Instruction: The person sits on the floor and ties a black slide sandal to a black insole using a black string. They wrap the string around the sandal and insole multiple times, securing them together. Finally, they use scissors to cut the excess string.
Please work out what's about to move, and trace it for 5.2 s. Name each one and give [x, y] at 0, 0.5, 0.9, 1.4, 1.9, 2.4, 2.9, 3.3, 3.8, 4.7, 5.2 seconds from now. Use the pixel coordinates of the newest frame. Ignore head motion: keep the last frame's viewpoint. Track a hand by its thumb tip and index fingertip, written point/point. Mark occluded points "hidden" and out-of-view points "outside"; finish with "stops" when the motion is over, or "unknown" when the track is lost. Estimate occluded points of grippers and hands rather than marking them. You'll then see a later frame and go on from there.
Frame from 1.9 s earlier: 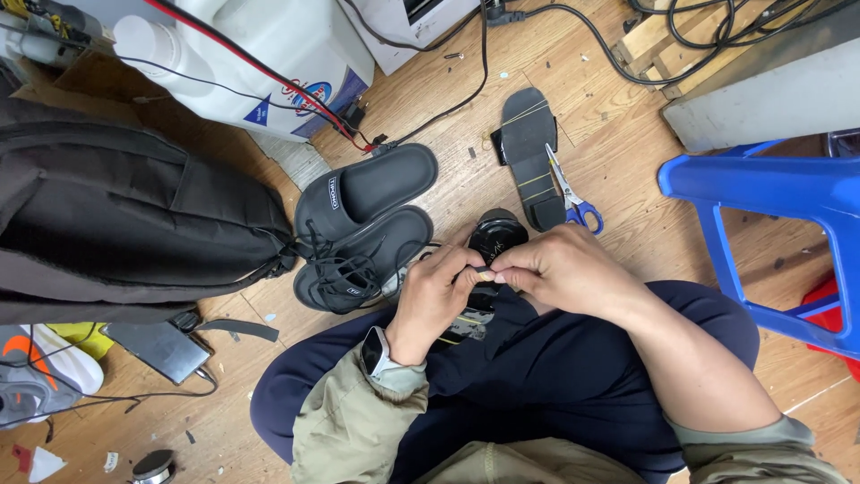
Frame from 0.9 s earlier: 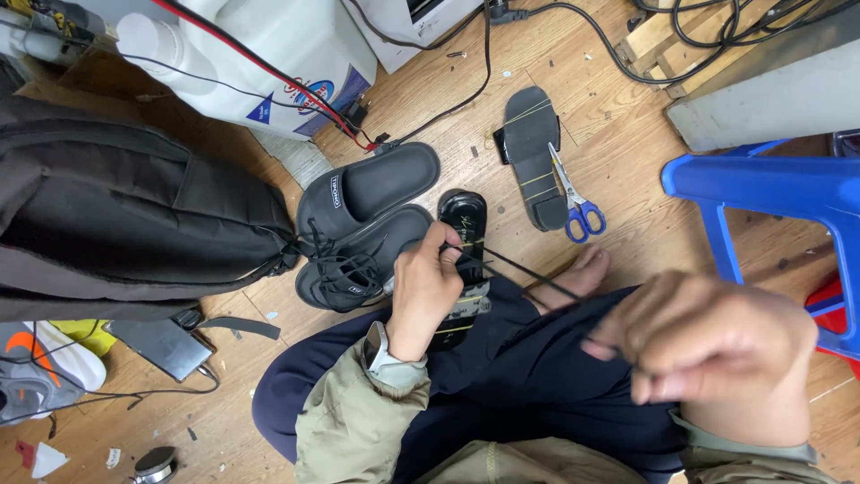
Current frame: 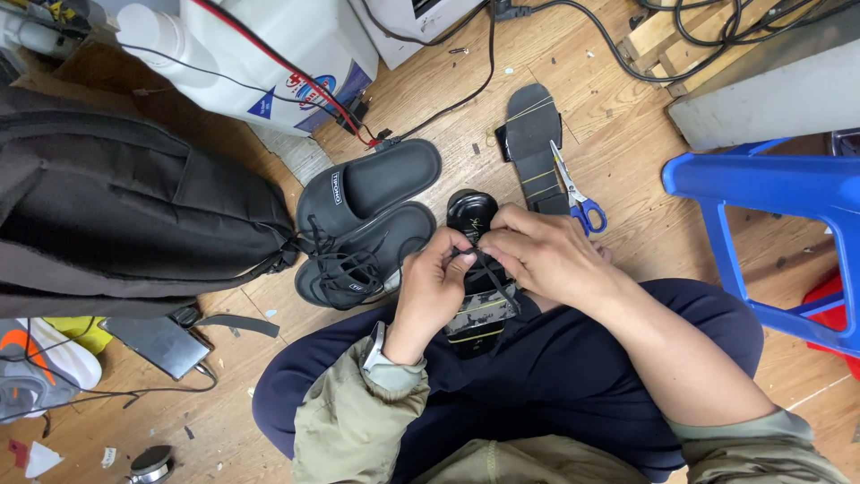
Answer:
glossy black sandal with yellow rubber bands: [474, 273] [484, 280] [487, 284] [481, 274] [489, 278] [483, 278] [486, 263] [485, 270] [450, 265] [480, 264] [482, 263]
black string: [494, 278] [502, 280] [506, 287] [486, 262] [484, 263] [483, 264] [482, 265] [482, 269] [520, 261] [473, 257] [474, 260]
left hand: [468, 255]/[471, 254] [482, 258]/[489, 243] [484, 262]/[484, 247] [483, 255]/[472, 258] [480, 269]/[479, 258] [484, 259]/[473, 264] [485, 257]/[477, 269] [491, 260]/[485, 262] [441, 248]/[440, 233] [478, 248]/[477, 241] [484, 253]/[480, 246]
right hand: [491, 245]/[490, 252] [503, 249]/[509, 248] [504, 255]/[504, 253] [504, 265]/[501, 252] [510, 255]/[505, 249] [505, 268]/[498, 263] [508, 266]/[488, 248] [505, 259]/[501, 265] [623, 342]/[694, 354] [490, 252]/[485, 249] [494, 250]/[494, 256]

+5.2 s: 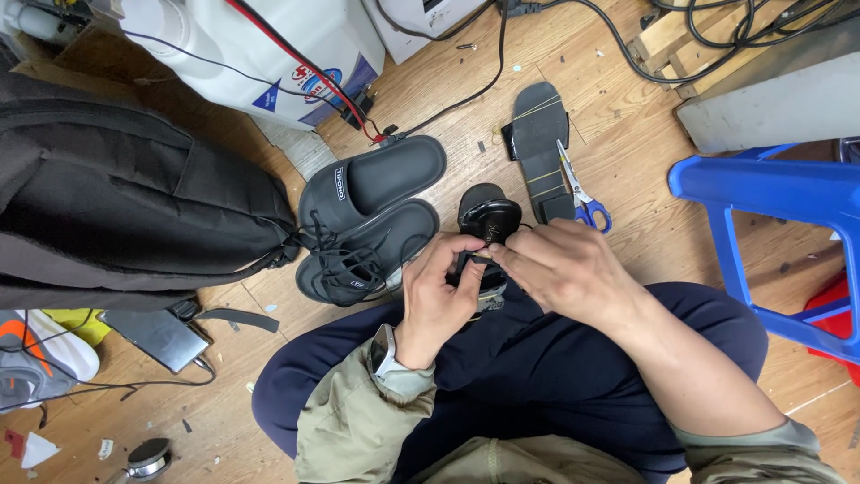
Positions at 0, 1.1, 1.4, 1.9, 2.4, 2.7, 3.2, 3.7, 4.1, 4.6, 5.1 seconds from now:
glossy black sandal with yellow rubber bands: [486, 262] [498, 266] [499, 259] [499, 256] [468, 250] [462, 248] [448, 243] [486, 272] [499, 284] [500, 292] [500, 292]
black string: [478, 259] [501, 264] [493, 265] [492, 261] [521, 266] [543, 290] [493, 348] [482, 272] [512, 295] [512, 300] [506, 290]
left hand: [489, 252]/[485, 245] [494, 259]/[492, 256] [494, 260]/[495, 257] [491, 259]/[492, 257] [460, 247]/[465, 231] [453, 247]/[460, 228] [444, 229]/[445, 225] [484, 254]/[483, 246] [484, 267]/[493, 249] [482, 271]/[493, 258] [501, 273]/[493, 271]
right hand: [500, 250]/[499, 255] [516, 269]/[508, 259] [515, 262]/[503, 264] [512, 259]/[506, 258] [566, 350]/[611, 370] [609, 448]/[630, 451] [580, 460]/[619, 454] [502, 250]/[497, 256] [514, 257]/[515, 258] [512, 275]/[512, 275] [514, 288]/[515, 293]

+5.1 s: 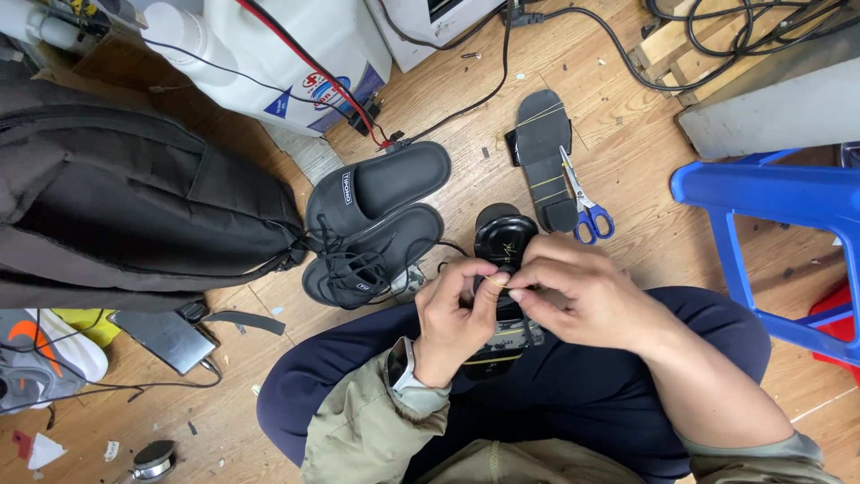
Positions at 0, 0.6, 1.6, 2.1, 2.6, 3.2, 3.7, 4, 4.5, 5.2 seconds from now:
glossy black sandal with yellow rubber bands: [503, 290] [507, 273] [500, 271] [499, 270] [469, 268] [487, 266] [520, 240] [547, 227] [518, 254] [492, 301]
black string: [508, 289] [513, 289] [502, 287] [500, 271] [558, 277] [463, 277] [446, 261] [395, 249] [462, 256] [498, 307]
left hand: [503, 272]/[496, 270] [508, 260]/[501, 258] [506, 275]/[490, 258] [495, 262]/[507, 258] [463, 250]/[476, 232] [469, 252]/[495, 231] [375, 245]/[474, 218] [244, 264]/[289, 244] [488, 285]/[494, 276] [503, 315]/[489, 248]
right hand: [516, 286]/[518, 291] [520, 265]/[502, 267] [512, 263]/[506, 275] [529, 281]/[518, 276] [691, 421]/[686, 398] [585, 274]/[587, 231] [521, 221]/[522, 195] [552, 196]/[558, 183] [530, 253]/[522, 188] [544, 308]/[515, 210]

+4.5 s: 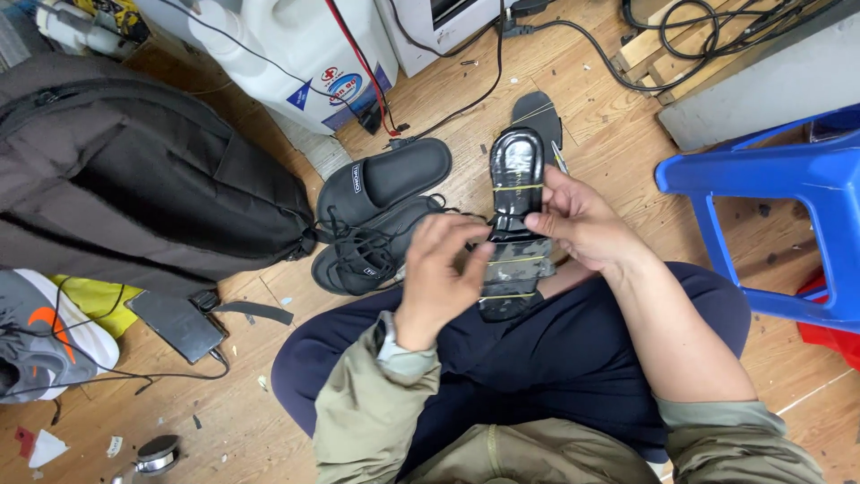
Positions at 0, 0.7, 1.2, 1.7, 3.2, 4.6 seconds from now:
glossy black sandal with yellow rubber bands: [515, 226] [491, 263] [498, 248] [496, 236] [501, 229] [496, 247]
black string: [464, 218] [497, 269] [516, 236] [487, 236] [496, 237] [482, 241]
left hand: [487, 245]/[493, 234] [502, 274]/[488, 214] [495, 247]/[480, 206] [496, 244]/[494, 220] [494, 238]/[499, 219] [481, 269]/[485, 235]
right hand: [525, 224]/[517, 167] [539, 270]/[511, 179] [526, 232]/[526, 184] [501, 227]/[502, 224] [509, 248]/[504, 258] [505, 251]/[513, 257]

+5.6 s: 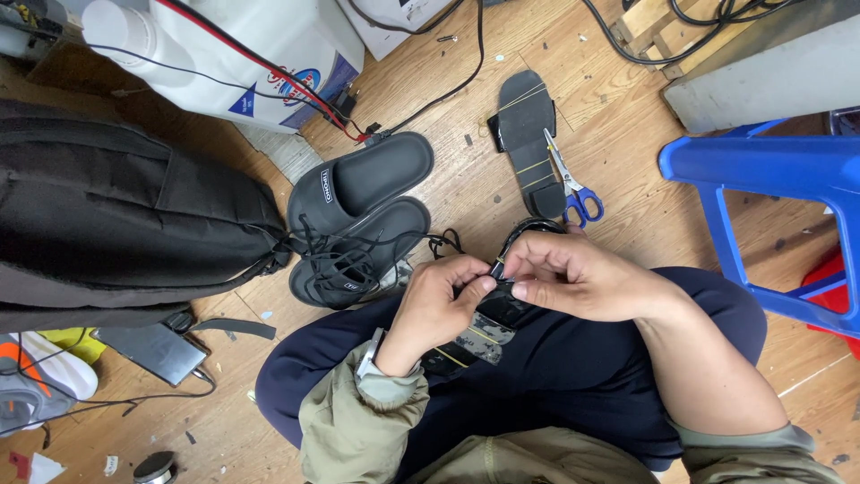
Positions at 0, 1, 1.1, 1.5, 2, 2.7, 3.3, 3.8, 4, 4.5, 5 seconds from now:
glossy black sandal with yellow rubber bands: [494, 298] [489, 268] [488, 268] [490, 268] [494, 270] [507, 279] [505, 282] [508, 282] [509, 283] [508, 288] [510, 294]
black string: [484, 278] [477, 273] [472, 272] [445, 267] [441, 283] [456, 266] [455, 268] [444, 261] [448, 264] [462, 276] [462, 279]
left hand: [490, 283]/[494, 278] [479, 266]/[495, 252] [475, 264]/[489, 261] [430, 246]/[443, 262] [444, 267]/[441, 275] [453, 254]/[452, 260] [472, 275]/[483, 263] [427, 274]/[457, 270] [426, 257]/[439, 261] [467, 282]/[486, 285] [462, 299]/[476, 277]
right hand: [520, 291]/[507, 283] [496, 265]/[490, 249] [487, 263]/[487, 247] [495, 268]/[498, 251] [495, 278]/[504, 253] [490, 290]/[496, 257] [489, 265]/[493, 260] [493, 274]/[507, 265] [494, 269]/[508, 263] [489, 276]/[492, 271] [488, 286]/[495, 274]

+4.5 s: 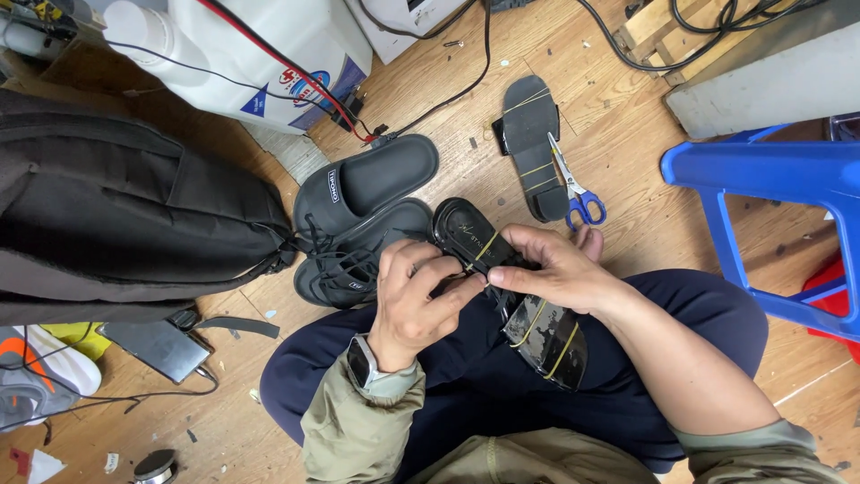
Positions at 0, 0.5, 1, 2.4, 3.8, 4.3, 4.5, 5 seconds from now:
glossy black sandal with yellow rubber bands: [509, 288] [511, 293] [502, 276] [500, 257] [485, 297] [489, 298] [482, 289] [479, 280]
black string: [464, 274] [464, 278] [443, 265] [459, 252] [481, 281] [485, 279] [524, 260] [456, 255]
left hand: [469, 281]/[488, 284] [464, 297]/[477, 276] [424, 262]/[405, 243] [456, 289]/[500, 270] [518, 303]/[504, 246] [509, 302]/[494, 230] [503, 298]/[479, 230] [503, 295]/[450, 223]
right hand: [490, 275]/[493, 270] [490, 286]/[496, 273] [490, 279]/[497, 257] [507, 252]/[506, 250] [508, 279]/[492, 267] [502, 285]/[507, 288] [566, 239]/[561, 244] [500, 282]/[485, 280]

